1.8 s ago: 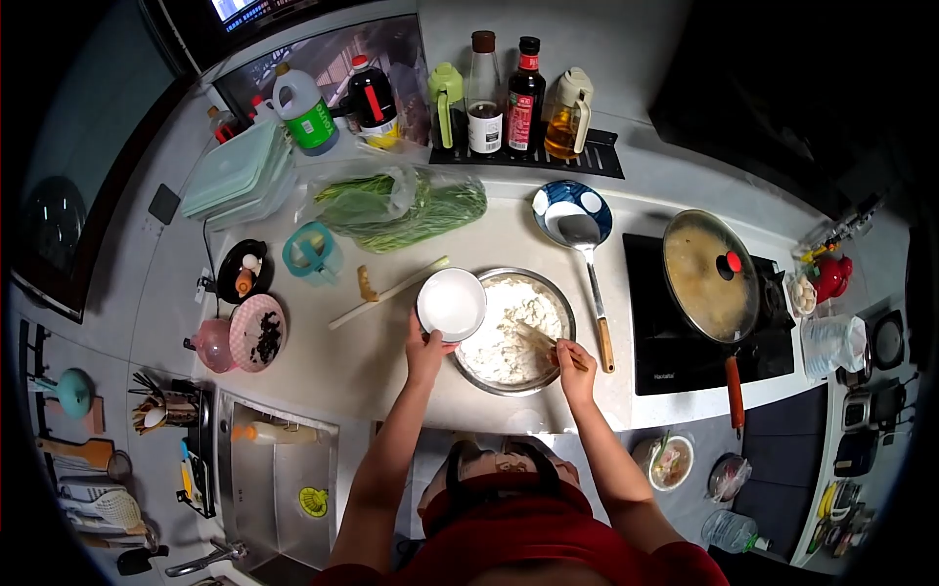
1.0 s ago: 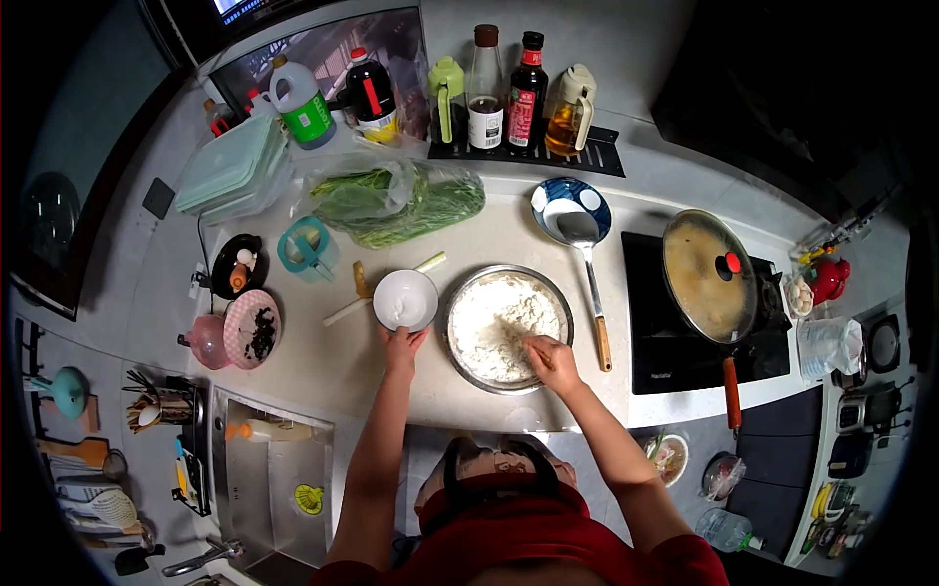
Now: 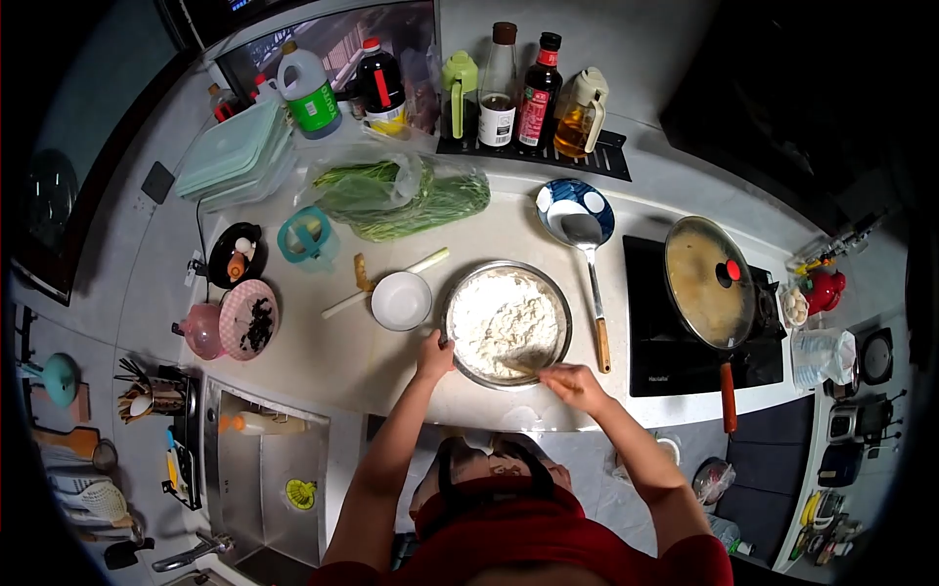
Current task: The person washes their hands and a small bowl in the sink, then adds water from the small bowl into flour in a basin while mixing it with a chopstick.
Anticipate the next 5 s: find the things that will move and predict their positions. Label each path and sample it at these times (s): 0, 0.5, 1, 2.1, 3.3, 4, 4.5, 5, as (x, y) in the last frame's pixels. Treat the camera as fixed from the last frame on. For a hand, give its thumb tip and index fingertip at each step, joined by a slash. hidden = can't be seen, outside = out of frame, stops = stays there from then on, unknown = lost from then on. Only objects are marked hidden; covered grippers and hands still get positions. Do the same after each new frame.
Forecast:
wooden chopsticks: (536, 372) (522, 361) (518, 324) (516, 379) (534, 326) (536, 325) (535, 319) (566, 356)
left hand: (453, 341)/(448, 342) (453, 341)/(447, 342) (450, 340)/(444, 334) (452, 342)/(445, 333) (452, 343)/(446, 333) (453, 343)/(442, 327) stops
right hand: (546, 382)/(542, 376) (527, 371)/(524, 364) (523, 336)/(521, 332) (526, 382)/(521, 377) (542, 336)/(539, 331) (546, 338)/(544, 333) (542, 334)/(540, 330) (576, 356)/(573, 354)

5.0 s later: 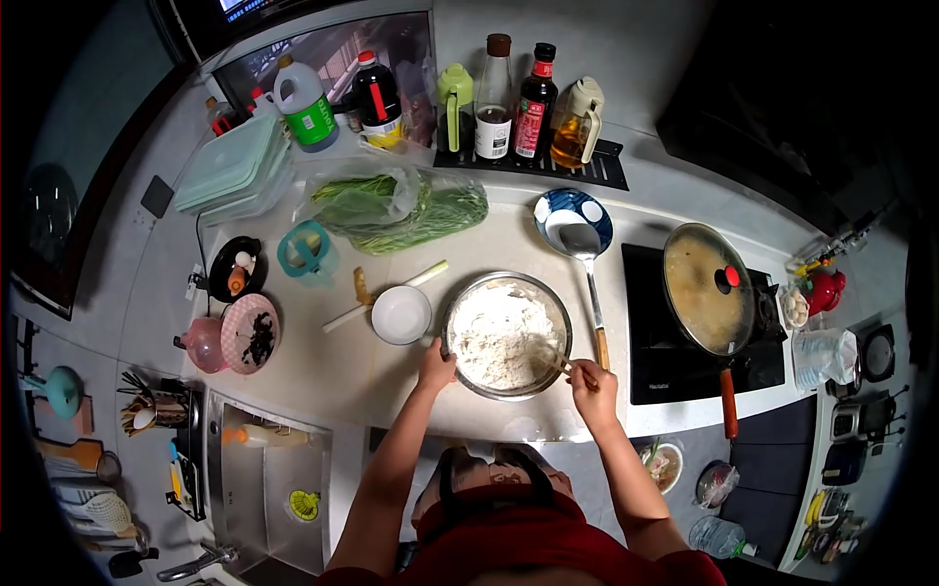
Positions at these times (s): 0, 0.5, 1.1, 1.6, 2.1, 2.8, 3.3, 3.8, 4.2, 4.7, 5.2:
small white bowl: (401, 315) (401, 315) (401, 315) (401, 315) (399, 306) (475, 289) (455, 279) (394, 312) stops
wooden chopsticks: (565, 368) (516, 354) (501, 377) (499, 360) (533, 354) (553, 363) (550, 357) (515, 339) (488, 343) (508, 333) (543, 308)
left hand: (455, 355)/(440, 337) (454, 355)/(444, 339) (455, 361)/(444, 348) (444, 352)/(444, 357) (403, 332)/(390, 319) (463, 317)/(441, 284) (451, 311)/(429, 289) (399, 335)/(390, 324) (410, 341)/(410, 340) (449, 345)/(439, 327) (447, 346)/(434, 328)
right hand: (575, 368)/(572, 366) (530, 372)/(528, 368) (513, 384)/(510, 380) (510, 375)/(509, 372) (547, 364)/(544, 362) (565, 372)/(560, 369) (554, 370)/(552, 369) (522, 354)/(520, 351) (500, 358)/(499, 354) (515, 350)/(515, 347) (548, 305)/(546, 304)

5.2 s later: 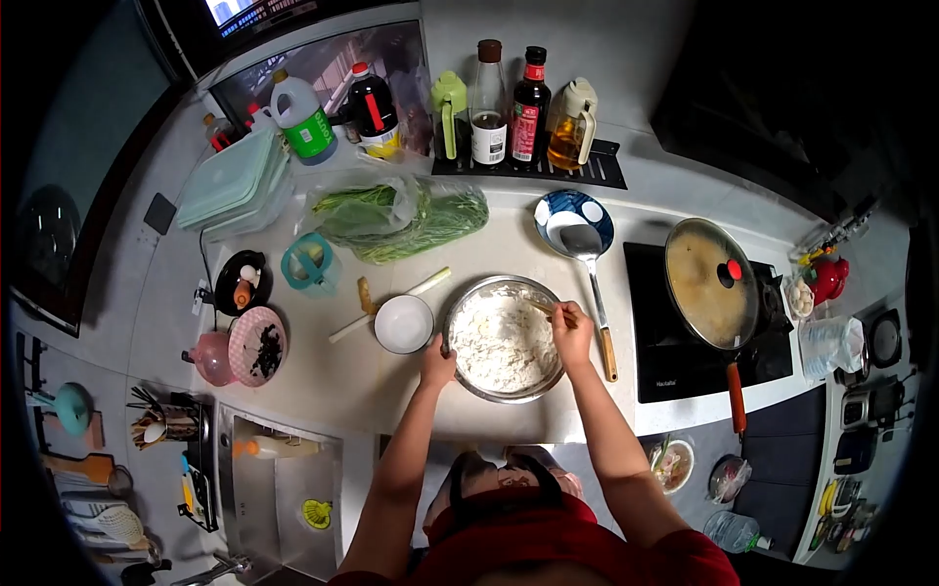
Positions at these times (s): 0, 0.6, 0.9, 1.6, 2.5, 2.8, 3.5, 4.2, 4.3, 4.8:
wooden chopsticks: (546, 311) (493, 293) (525, 290) (530, 320) (527, 342) (563, 343) (498, 368) (513, 353) (510, 338) (512, 360)
right hand: (551, 307)/(549, 306) (497, 284)/(496, 281) (526, 277)/(521, 277) (541, 317)/(537, 317) (537, 347)/(534, 347) (570, 340)/(564, 338) (504, 373)/(498, 366) (523, 363)/(518, 355) (518, 350)/(514, 343) (517, 363)/(511, 356)

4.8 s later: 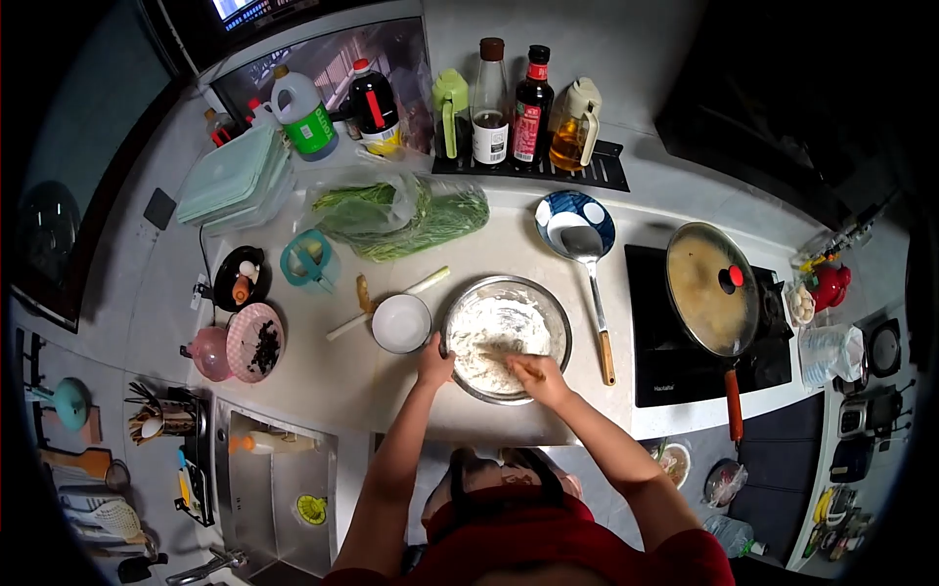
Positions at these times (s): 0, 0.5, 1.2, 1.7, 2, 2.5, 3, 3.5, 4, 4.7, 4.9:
small white bowl: (401, 324) (401, 324) (401, 324) (401, 324) (401, 324) (401, 324) (401, 324) (401, 324) (398, 323) (426, 331) (453, 338)
wooden chopsticks: (509, 362) (541, 373) (553, 356) (550, 338) (548, 390) (573, 363) (568, 352) (559, 357) (539, 349) (558, 370) (559, 374)
left hand: (453, 353)/(438, 332) (454, 353)/(441, 333) (453, 352)/(443, 332) (455, 353)/(440, 332) (454, 352)/(439, 331) (456, 352)/(440, 331) (453, 352)/(439, 332) (448, 354)/(427, 328) (402, 344)/(407, 343) (421, 359)/(407, 336) (440, 365)/(427, 336)
right hand: (514, 366)/(509, 358) (542, 379)/(538, 369) (563, 365)/(560, 355) (556, 349)/(555, 341) (548, 394)/(545, 386) (572, 371)/(567, 361) (582, 356)/(579, 351) (568, 364)/(566, 359) (549, 353)/(547, 352) (569, 365)/(563, 369) (570, 370)/(564, 371)

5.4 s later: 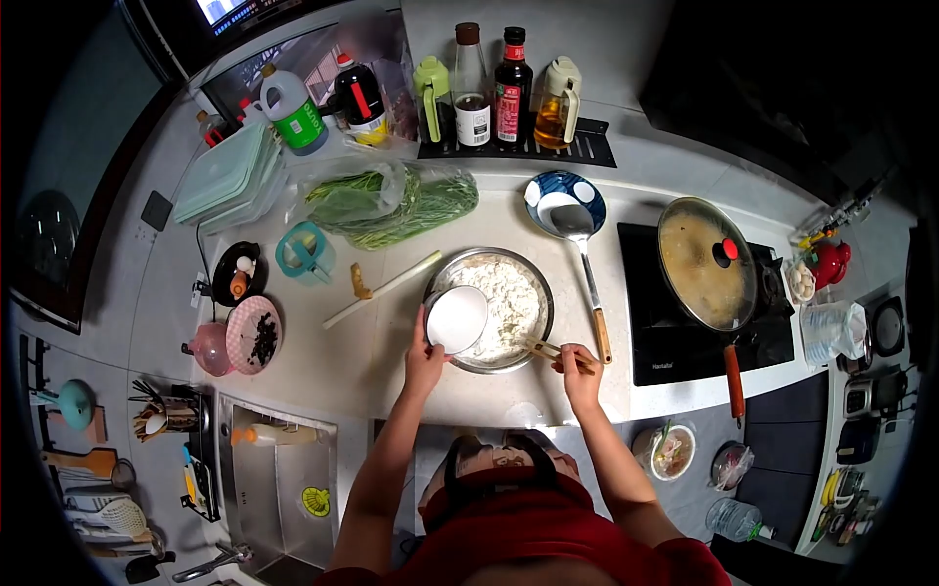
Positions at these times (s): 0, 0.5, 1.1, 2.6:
small white bowl: (456, 319) (392, 305) (389, 313) (388, 313)
wooden chopsticks: (556, 355) (476, 351) (481, 344) (537, 350)
left hand: (439, 345)/(420, 308) (397, 333)/(381, 316) (393, 335)/(401, 333) (435, 333)/(435, 334)
right hand: (567, 348)/(560, 350) (484, 356)/(483, 352) (489, 358)/(489, 356) (546, 351)/(542, 350)

